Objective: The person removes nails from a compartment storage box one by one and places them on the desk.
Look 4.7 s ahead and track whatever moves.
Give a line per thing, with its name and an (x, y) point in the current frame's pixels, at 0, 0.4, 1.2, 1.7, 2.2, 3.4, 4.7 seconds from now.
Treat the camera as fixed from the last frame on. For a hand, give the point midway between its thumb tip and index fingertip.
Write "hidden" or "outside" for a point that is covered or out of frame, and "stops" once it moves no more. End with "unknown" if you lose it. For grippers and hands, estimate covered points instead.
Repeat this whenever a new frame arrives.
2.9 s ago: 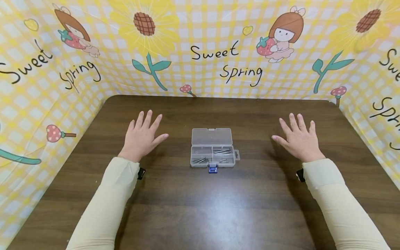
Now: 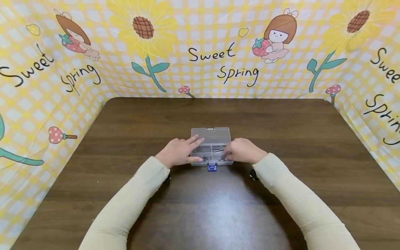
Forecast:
left hand: (197, 149) (193, 150) (190, 153) (190, 153) stops
right hand: (218, 158) (218, 159) (222, 158) (221, 158) (220, 159) (249, 139) (252, 140)

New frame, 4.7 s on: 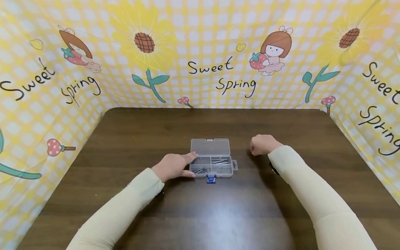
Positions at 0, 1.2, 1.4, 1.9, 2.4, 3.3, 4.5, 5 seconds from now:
right hand: (250, 149) (220, 161) (216, 166) (218, 167) (217, 166) (240, 152) (246, 154) (244, 153)

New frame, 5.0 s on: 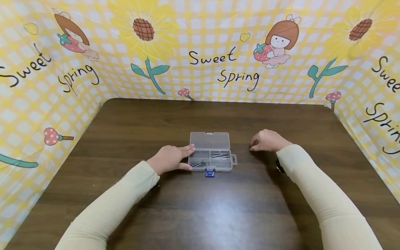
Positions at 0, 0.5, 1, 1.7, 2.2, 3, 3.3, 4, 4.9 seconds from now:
short metal nail: hidden hidden hidden hidden hidden hidden (226, 159) (247, 153) (254, 148)
right hand: (244, 148) (228, 152) (222, 158) (220, 164) (221, 164) (220, 164) (223, 160) (244, 153) (250, 151)

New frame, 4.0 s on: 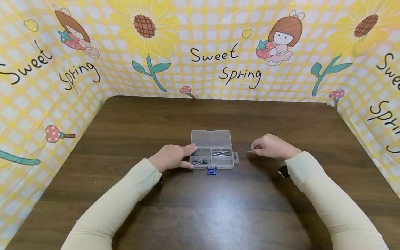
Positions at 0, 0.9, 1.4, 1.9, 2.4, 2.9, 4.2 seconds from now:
short metal nail: (249, 151) (256, 146) stops
right hand: (246, 152) (251, 150) (251, 151) (251, 150) (248, 147) (241, 147) (217, 151)

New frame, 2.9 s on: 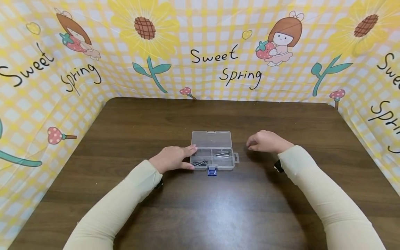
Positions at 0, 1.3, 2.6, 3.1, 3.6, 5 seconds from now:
long metal nail: hidden hidden hidden (225, 149) (239, 146) (266, 147)
right hand: (241, 148) (217, 152) (221, 150) (224, 149) (239, 146) (265, 148)

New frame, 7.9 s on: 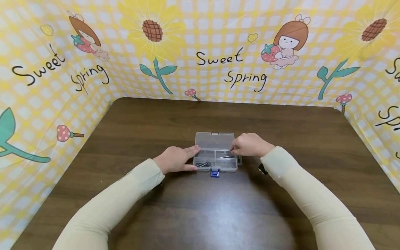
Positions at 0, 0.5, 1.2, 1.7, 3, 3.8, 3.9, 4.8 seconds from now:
long metal nail: hidden hidden hidden (226, 155) (275, 149) (271, 156) (270, 155) hidden
right hand: (224, 152) (226, 154) (224, 155) (227, 154) (273, 152) (269, 158) (269, 158) (236, 149)

